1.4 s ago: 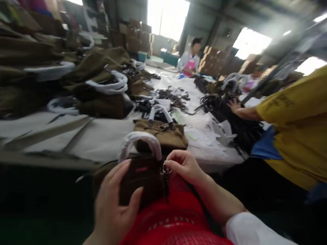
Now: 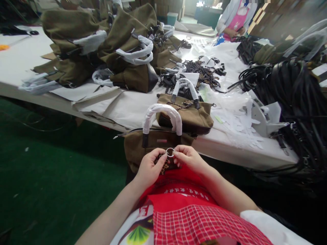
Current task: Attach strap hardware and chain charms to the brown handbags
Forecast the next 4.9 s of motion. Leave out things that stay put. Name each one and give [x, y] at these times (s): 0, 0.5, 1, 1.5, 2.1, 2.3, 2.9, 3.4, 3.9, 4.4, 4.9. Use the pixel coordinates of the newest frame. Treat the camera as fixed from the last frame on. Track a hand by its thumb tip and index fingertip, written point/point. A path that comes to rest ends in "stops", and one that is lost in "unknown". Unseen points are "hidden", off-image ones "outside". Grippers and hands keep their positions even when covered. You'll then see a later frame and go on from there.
brown handbag with white-wrapped handles: [152, 148] [152, 148] [152, 148] [152, 148] [152, 148] [152, 148] [152, 148] [152, 148] [152, 148] [146, 143] [152, 144]
braided cord charm with metal ring: [168, 159] [172, 158] [170, 165] [172, 165] [176, 164] [173, 169] [175, 162] [177, 157] [186, 164] [188, 157] hidden
left hand: [167, 155]/[169, 157] [167, 159]/[171, 152] [170, 156]/[169, 153] [169, 153]/[172, 153] [171, 154]/[172, 158] [172, 154]/[174, 158] [169, 158]/[173, 157] [174, 153]/[173, 157] [178, 149]/[179, 154] [182, 129]/[176, 132] [183, 134]/[177, 129]
right hand: [172, 152]/[174, 158] [174, 153]/[176, 158] [171, 155]/[173, 157] [174, 151]/[174, 157] [177, 153]/[176, 159] [179, 153]/[178, 161] [178, 153]/[175, 162] [180, 150]/[178, 160] [184, 149]/[186, 159] [183, 140]/[184, 148] unknown

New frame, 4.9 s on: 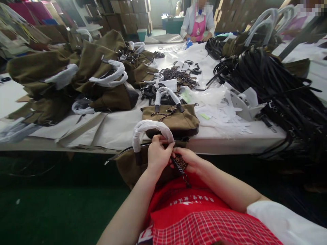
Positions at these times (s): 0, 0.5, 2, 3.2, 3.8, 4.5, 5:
brown handbag with white-wrapped handles: [141, 163] [143, 162] [140, 162] [147, 161] [145, 164] [149, 163] [165, 162]
braided cord charm with metal ring: hidden hidden [179, 165] [177, 168] [175, 166] [177, 163] [175, 150]
left hand: [173, 142]/[165, 138] [171, 145]/[170, 147] [167, 145]/[165, 143] [170, 157]/[175, 155] [170, 149]/[171, 145] [172, 149]/[172, 151] [170, 147]/[170, 149]

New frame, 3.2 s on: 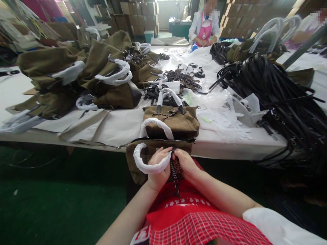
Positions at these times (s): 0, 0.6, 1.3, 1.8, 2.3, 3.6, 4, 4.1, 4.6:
brown handbag with white-wrapped handles: [146, 160] [144, 163] [146, 162] [165, 162] [152, 159] [166, 123] [168, 127] [170, 127] [172, 128]
brown handbag with white-wrapped handles: [102, 66] [102, 66] [102, 66] [102, 66] [102, 66] [95, 72] [70, 62] [49, 71] [112, 221]
braided cord charm with metal ring: [175, 169] [173, 167] [175, 164] [174, 151] hidden hidden hidden hidden hidden
left hand: [169, 158]/[174, 156] [169, 149]/[170, 146] [171, 149]/[171, 152] [169, 147]/[169, 149] [172, 165]/[176, 167] [120, 78]/[118, 79] outside/[42, 12] outside [56, 177]/[70, 178]
right hand: [174, 152]/[175, 158] [172, 151]/[174, 158] [176, 148]/[177, 158] [175, 149]/[173, 154] [177, 159]/[177, 157] [171, 121]/[166, 115] [170, 120]/[166, 115] [171, 119]/[167, 115] [142, 195]/[129, 168]

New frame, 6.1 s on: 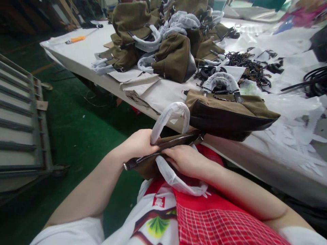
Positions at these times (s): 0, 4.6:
brown handbag with white-wrapped handles: [161, 155] [188, 150]
left hand: [159, 147]/[159, 146] [166, 138]/[165, 134]

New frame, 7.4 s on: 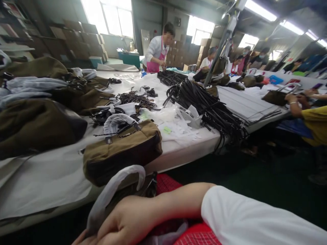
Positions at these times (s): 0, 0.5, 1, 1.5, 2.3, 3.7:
brown handbag with white-wrapped handles: [125, 211] [134, 217] [134, 216] [130, 218] [130, 222] hidden
right hand: outside [124, 226]/[124, 229] [182, 150]/[186, 154] [197, 145]/[203, 151] unknown

